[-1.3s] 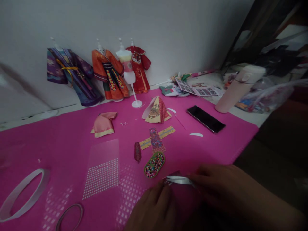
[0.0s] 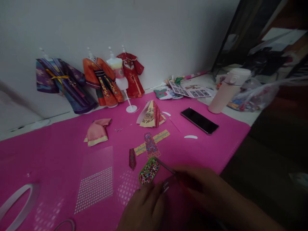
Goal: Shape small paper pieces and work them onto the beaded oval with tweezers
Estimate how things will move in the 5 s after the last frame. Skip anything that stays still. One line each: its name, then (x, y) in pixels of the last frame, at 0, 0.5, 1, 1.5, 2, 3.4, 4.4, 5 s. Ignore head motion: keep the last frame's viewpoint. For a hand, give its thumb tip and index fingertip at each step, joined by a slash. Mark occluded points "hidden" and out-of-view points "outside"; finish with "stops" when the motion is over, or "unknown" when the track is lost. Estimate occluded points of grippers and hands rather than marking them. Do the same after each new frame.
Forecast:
red-handled metal scissors: (175, 173) (175, 173) (176, 174) (181, 166) (182, 170) (173, 167) (172, 166) (179, 171)
left hand: (163, 206)/(165, 194) (165, 211)/(167, 202) unknown
right hand: (184, 188)/(168, 170) (186, 188)/(167, 170) (184, 188)/(168, 173) (189, 179)/(178, 166) (195, 184)/(186, 184) (183, 173)/(177, 176) (182, 172)/(177, 177) (192, 182)/(184, 187)

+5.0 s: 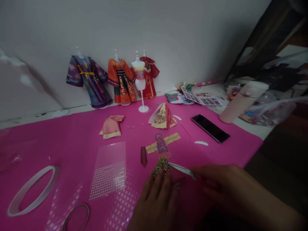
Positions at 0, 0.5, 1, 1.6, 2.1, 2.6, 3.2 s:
red-handled metal scissors: (191, 173) (197, 191) (196, 194) (203, 183) (200, 189) stops
left hand: (175, 203)/(177, 187) (174, 185)/(168, 197) (174, 182)/(165, 194) (180, 189)/(175, 193) (173, 183)/(173, 192) (179, 186)/(174, 193) (176, 188)/(172, 194)
right hand: (204, 186)/(196, 189) (213, 207)/(196, 191) (210, 204)/(193, 194) (221, 200)/(202, 183) (218, 208)/(197, 189) (217, 207)/(197, 188) (218, 207)/(201, 194)

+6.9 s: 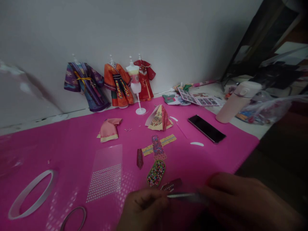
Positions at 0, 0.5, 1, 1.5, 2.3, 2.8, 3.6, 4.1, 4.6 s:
red-handled metal scissors: (196, 197) (192, 191) (192, 193) stops
left hand: (169, 200)/(167, 199) (168, 189)/(169, 194) (168, 188)/(168, 199) (168, 187)/(167, 204) (167, 188)/(166, 201) (167, 188)/(166, 201) (166, 188)/(165, 203) stops
right hand: (211, 206)/(197, 196) (210, 203)/(190, 191) (211, 201)/(193, 193) (210, 204)/(189, 192) (210, 207)/(191, 199) (210, 207)/(189, 196) (211, 207)/(189, 194) stops

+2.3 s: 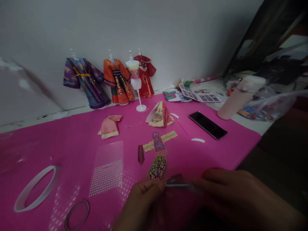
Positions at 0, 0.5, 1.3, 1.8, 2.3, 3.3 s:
red-handled metal scissors: (192, 187) (192, 187) (192, 188) (192, 188) (192, 188) (197, 178)
left hand: (168, 182)/(167, 195) (168, 182)/(167, 195) (167, 183)/(166, 197) (166, 184)/(166, 198) (165, 184)/(165, 198) (155, 171)/(151, 162)
right hand: (211, 201)/(192, 193) (210, 201)/(190, 190) (211, 201)/(190, 189) (209, 201)/(188, 188) (209, 202)/(188, 189) (214, 191)/(196, 182)

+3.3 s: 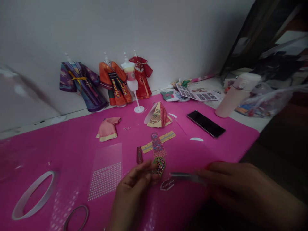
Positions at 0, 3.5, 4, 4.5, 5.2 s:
red-handled metal scissors: (195, 178) hidden (191, 182) (187, 178) (181, 172)
left hand: (154, 173)/(149, 163) (176, 211)/(175, 204) (176, 211)/(175, 204) (177, 207)/(176, 200) (171, 214)/(177, 198)

